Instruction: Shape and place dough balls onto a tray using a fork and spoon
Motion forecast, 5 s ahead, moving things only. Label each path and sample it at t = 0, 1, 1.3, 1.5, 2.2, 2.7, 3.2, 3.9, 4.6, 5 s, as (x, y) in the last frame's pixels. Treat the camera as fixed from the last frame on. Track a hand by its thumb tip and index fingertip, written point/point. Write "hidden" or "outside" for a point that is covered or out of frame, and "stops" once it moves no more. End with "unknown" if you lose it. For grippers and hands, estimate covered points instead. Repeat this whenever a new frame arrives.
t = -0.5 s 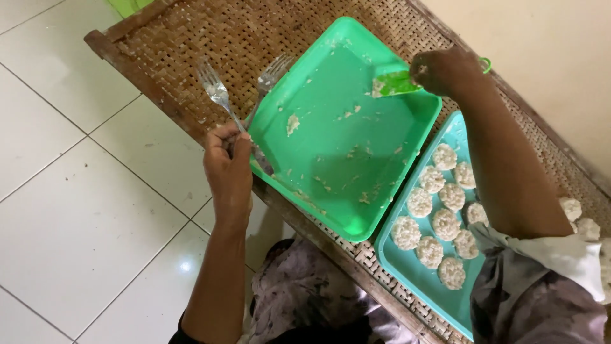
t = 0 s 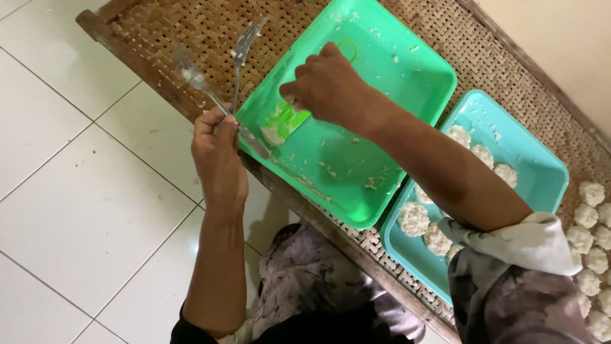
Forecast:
green plastic spatula: (300, 111) (421, 95) (363, 143) (338, 158) (410, 83) (297, 120) (428, 125) (537, 209) (506, 180) (506, 184)
metal fork: (220, 103) (221, 108) (223, 108) (224, 108) (225, 106) (220, 106) (236, 105) (342, 157) (348, 175) (328, 171)
metal fork: (237, 81) (238, 84) (240, 82) (241, 83) (245, 83) (237, 83) (255, 84) (365, 151) (370, 169) (352, 162)
lump of white dough: (272, 136) (383, 113) (333, 164) (310, 184) (369, 96) (265, 150) (384, 117) (506, 183) (498, 186) (495, 185)
left hand: (230, 121)/(227, 111) (233, 122)/(226, 114) (237, 120)/(228, 110) (236, 121)/(229, 111) (233, 123)/(229, 113) (226, 122)/(224, 113) (243, 119)/(237, 110) (343, 178)/(338, 165) (348, 193)/(343, 181) (330, 187)/(326, 176)
right hand: (296, 104)/(300, 100) (424, 89)/(420, 84) (364, 139)/(358, 133) (335, 159)/(331, 153) (407, 80)/(411, 78) (295, 123)/(291, 120) (436, 133)/(429, 120) (541, 222)/(545, 210) (516, 193)/(517, 185) (514, 197)/(511, 190)

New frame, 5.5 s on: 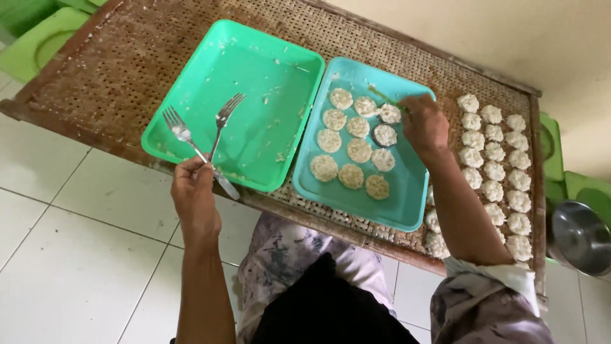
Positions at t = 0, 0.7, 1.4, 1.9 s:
green plastic spatula: (396, 103) (228, 132) stops
metal fork: (200, 154) (195, 134) (437, 117) (453, 108)
metal fork: (218, 139) (216, 116) (368, 122) (366, 122)
left hand: (210, 167)/(202, 160) (209, 152)/(201, 142) (358, 130)/(358, 124) (356, 129)/(359, 124)
right hand: (404, 113)/(400, 107) (256, 128)/(253, 104) (475, 140)/(463, 143) (461, 107)/(461, 111)

